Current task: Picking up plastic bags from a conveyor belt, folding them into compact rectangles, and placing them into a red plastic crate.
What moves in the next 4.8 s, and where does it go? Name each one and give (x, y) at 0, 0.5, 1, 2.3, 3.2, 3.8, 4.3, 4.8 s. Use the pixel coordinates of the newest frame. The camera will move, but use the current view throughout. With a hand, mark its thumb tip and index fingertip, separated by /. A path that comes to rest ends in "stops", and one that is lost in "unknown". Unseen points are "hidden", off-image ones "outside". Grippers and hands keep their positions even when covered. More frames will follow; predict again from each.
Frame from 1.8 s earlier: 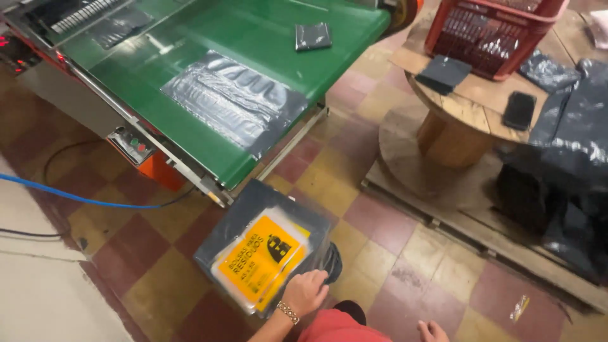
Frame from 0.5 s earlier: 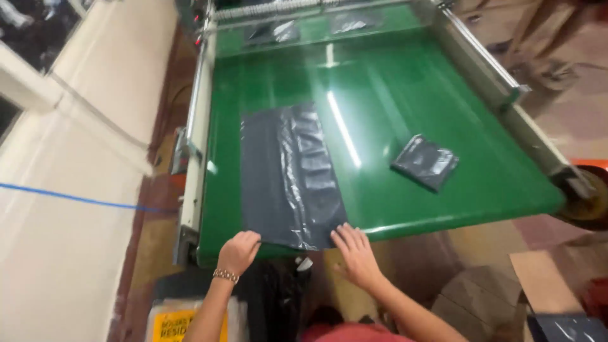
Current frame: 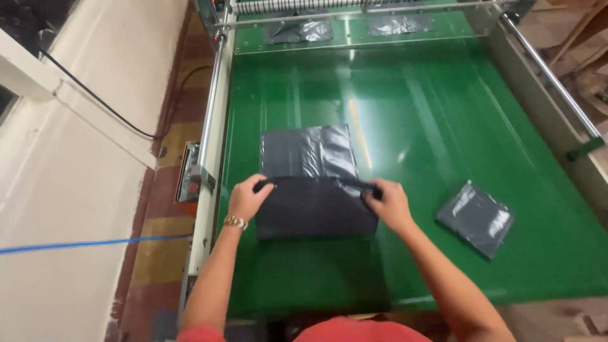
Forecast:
black plastic bag: (313, 190) (306, 156) (310, 158) (318, 186) (336, 201) (502, 257) (599, 303) (526, 192)
left hand: (272, 187)/(267, 181) (273, 136)/(269, 136) (302, 156)/(300, 153) (301, 238)/(295, 235) (312, 195)/(306, 193) (436, 235)/(429, 232) (470, 199)/(462, 196) (455, 174)/(452, 187)
right hand: (366, 197)/(367, 189) (340, 133)/(347, 126) (336, 138)/(339, 133) (304, 233)/(298, 225) (333, 221)/(332, 221) (472, 260)/(470, 261) (534, 299)/(528, 299) (498, 203)/(500, 201)

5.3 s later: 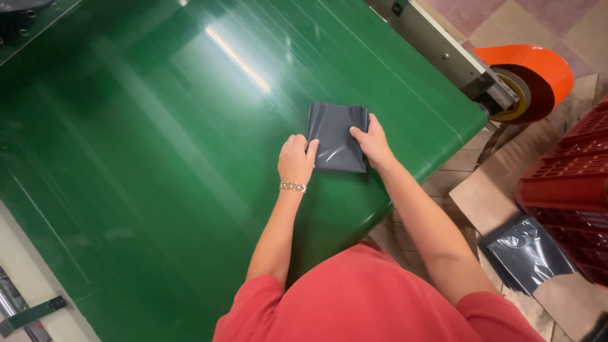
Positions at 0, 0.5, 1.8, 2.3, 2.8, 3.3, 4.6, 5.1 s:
black plastic bag: (337, 138) (337, 137) (543, 264) (535, 261) (530, 262) hidden hidden hidden
stack of folded black bags: (527, 255) (527, 255) (503, 256) (497, 250) (498, 249) (511, 282) outside outside
left hand: (317, 142)/(304, 152) (309, 148)/(302, 144) (523, 242)/(512, 234) (539, 244)/(514, 224) (543, 254)/(526, 241) (578, 294)/(584, 273) unknown
right hand: (351, 128)/(357, 119) (324, 165)/(323, 140) (563, 272)/(568, 269) (547, 267)/(560, 268) (552, 268)/(565, 269) (566, 298)/(587, 292) outside outside

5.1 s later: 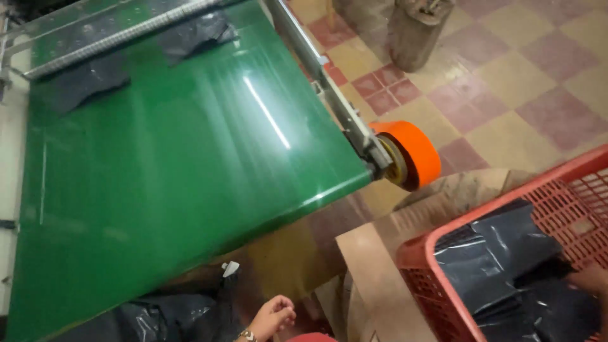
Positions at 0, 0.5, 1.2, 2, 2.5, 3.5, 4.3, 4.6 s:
black plastic bag: (197, 35) (197, 35) (222, 140) (227, 125) (216, 113) (221, 98) (224, 107) (225, 109)
left hand: (291, 308)/(290, 307) (215, 253)/(218, 250) (245, 169)/(241, 149) (263, 176)/(264, 149) (220, 138)/(237, 138) (201, 125)/(188, 115) (170, 102)/(193, 111) (187, 123)/(173, 117)
right hand: (568, 286)/(562, 253) (387, 187)/(382, 181) (293, 171)/(317, 166) (301, 168)/(315, 164) (261, 118)/(267, 103) (247, 81)/(260, 64) (267, 100)/(258, 96) (276, 100)/(259, 97)

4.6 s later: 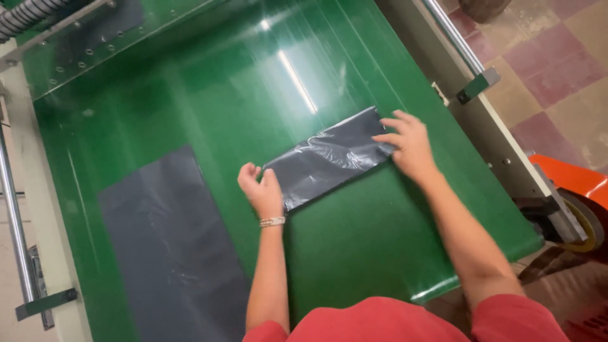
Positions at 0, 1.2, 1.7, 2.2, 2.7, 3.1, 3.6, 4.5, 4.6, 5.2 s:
black plastic bag: (328, 159) (346, 207) (354, 194) (346, 202) stops
black plastic bag: (173, 252) (173, 252) (173, 252) (199, 250) (221, 248) (212, 240) (206, 182) (211, 184) (211, 185) (219, 209)
left hand: (269, 173)/(250, 166) (327, 201)/(334, 218) (328, 194)/(318, 197) outside/(253, 341) outside outside (109, 265)/(139, 264) (169, 253)/(145, 231) (176, 253)/(155, 229) (108, 238)/(122, 233)
right hand: (398, 143)/(375, 139) (362, 241)/(352, 240) (375, 204)/(375, 202) outside outside/(234, 340) outside/(218, 336) (170, 175)/(179, 172) (183, 165)/(188, 144) (182, 163)/(181, 144) (199, 248)/(184, 249)

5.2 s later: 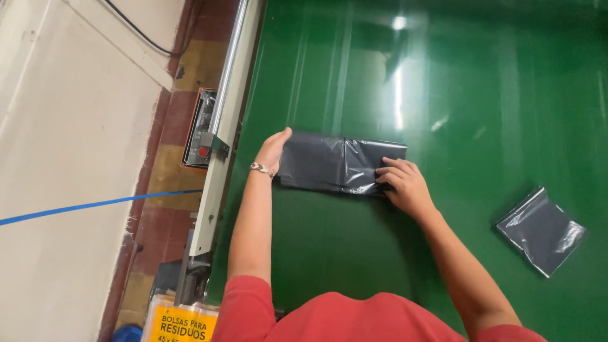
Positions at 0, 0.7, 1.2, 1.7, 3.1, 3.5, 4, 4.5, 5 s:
black plastic bag: (342, 164) (338, 164) (339, 160) (344, 175) (552, 229) (535, 229) (577, 262) outside outside
left hand: (284, 129)/(288, 132) (306, 148)/(304, 125) (299, 141)/(289, 131) (324, 218)/(315, 216) (540, 214)/(521, 206) (533, 215)/(518, 204) (561, 248)/(575, 238) outside outside/(529, 332)
right hand: (385, 188)/(379, 182) (377, 152)/(380, 138) (384, 146)/(385, 133) (333, 218)/(329, 201) (581, 242)/outside (561, 239)/(595, 238) (587, 267)/outside outside outside

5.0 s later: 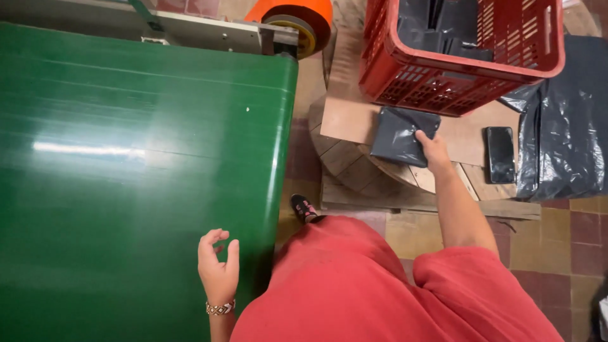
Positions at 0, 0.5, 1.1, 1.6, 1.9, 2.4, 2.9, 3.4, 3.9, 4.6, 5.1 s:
black plastic bag: hidden hidden hidden hidden hidden outside outside (143, 189) (135, 188) (158, 180) (157, 186)
left hand: (233, 242)/(222, 231) (211, 285)/(209, 281) outside outside outside (219, 294)/(213, 294) (243, 252)/(217, 244) (272, 236)/(244, 223) (243, 230)/(244, 231) (99, 220)/(96, 226) (138, 194)/(119, 197)
right hand: (416, 130)/(417, 131) (409, 131)/(424, 124) (210, 340)/(195, 336) (186, 304)/(168, 296) (191, 235)/(179, 219) (236, 157)/(232, 139) (242, 136)/(240, 122) (248, 141)/(255, 116) (234, 132)/(221, 105) (110, 127)/(128, 117) (130, 140)/(129, 125)

